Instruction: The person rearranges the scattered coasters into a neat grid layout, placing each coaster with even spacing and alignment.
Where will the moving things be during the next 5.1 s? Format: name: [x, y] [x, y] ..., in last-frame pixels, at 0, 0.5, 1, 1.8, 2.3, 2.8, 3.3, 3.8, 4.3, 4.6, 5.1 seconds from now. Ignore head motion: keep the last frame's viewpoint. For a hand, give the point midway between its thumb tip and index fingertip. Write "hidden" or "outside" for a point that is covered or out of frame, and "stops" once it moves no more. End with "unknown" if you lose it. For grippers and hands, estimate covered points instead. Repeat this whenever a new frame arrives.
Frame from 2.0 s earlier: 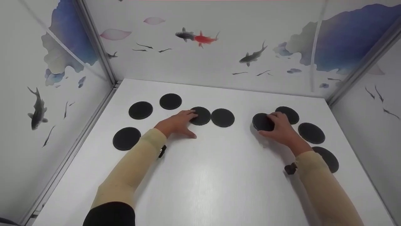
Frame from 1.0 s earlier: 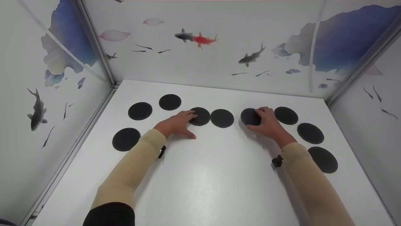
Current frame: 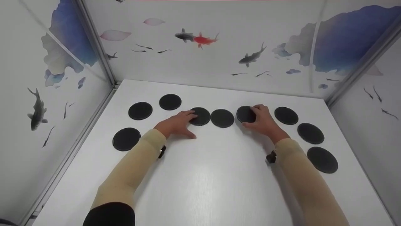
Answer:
right hand: [249, 117] [247, 117] [246, 119] [247, 121] [246, 122] [246, 122] [246, 122] [246, 122] [246, 122] [248, 121] [265, 125]

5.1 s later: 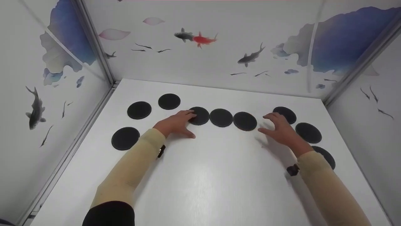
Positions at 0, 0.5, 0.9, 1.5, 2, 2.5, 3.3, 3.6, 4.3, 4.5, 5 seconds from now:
round black coaster: [323, 158] [323, 158] [323, 158] [323, 158] [319, 157] [319, 157] [318, 157] [317, 156] [309, 152] [304, 150] [292, 147]
right hand: [264, 124] [289, 134] [308, 143] [317, 154] [322, 158] [323, 159] [322, 159] [322, 158] [311, 154] [307, 152] [295, 148]

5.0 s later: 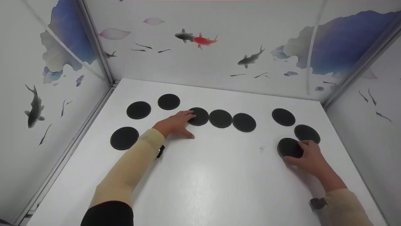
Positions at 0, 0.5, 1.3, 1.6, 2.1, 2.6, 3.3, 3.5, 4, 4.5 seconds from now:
round black coaster: [291, 149] [280, 146] [264, 142] [259, 141] [254, 141] [251, 141] [248, 141] stops
right hand: [294, 150] [282, 148] [267, 143] [261, 143] [257, 142] [254, 142] [251, 142] stops

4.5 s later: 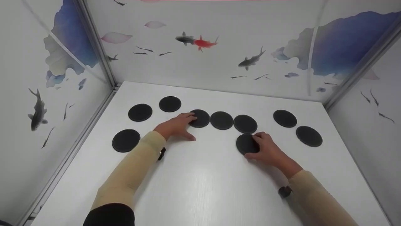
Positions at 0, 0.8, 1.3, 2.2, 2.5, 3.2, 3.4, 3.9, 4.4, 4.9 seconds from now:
right hand: [251, 145] [251, 146] [251, 146] [254, 144] [260, 141] [290, 136] [298, 134] [310, 131] stops

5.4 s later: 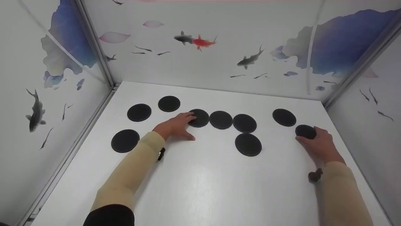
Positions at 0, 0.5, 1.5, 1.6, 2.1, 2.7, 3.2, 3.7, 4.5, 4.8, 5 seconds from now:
round black coaster: [307, 133] [306, 133] [306, 132] [305, 132] [300, 132] [286, 130] [271, 129] [255, 130] [234, 133] [228, 134] [225, 135]
right hand: [308, 133] [306, 135] [306, 135] [305, 135] [300, 134] [287, 131] [273, 130] [256, 131] [235, 134] [230, 135] [227, 136]

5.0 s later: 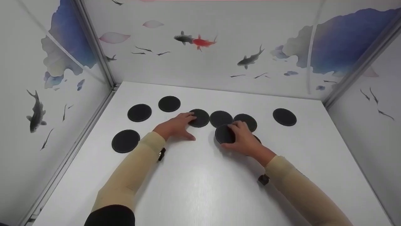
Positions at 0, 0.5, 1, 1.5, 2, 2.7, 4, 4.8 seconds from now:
right hand: [227, 135] [224, 137] [222, 139] [222, 141] [222, 141] [222, 140] [245, 133] [248, 137]

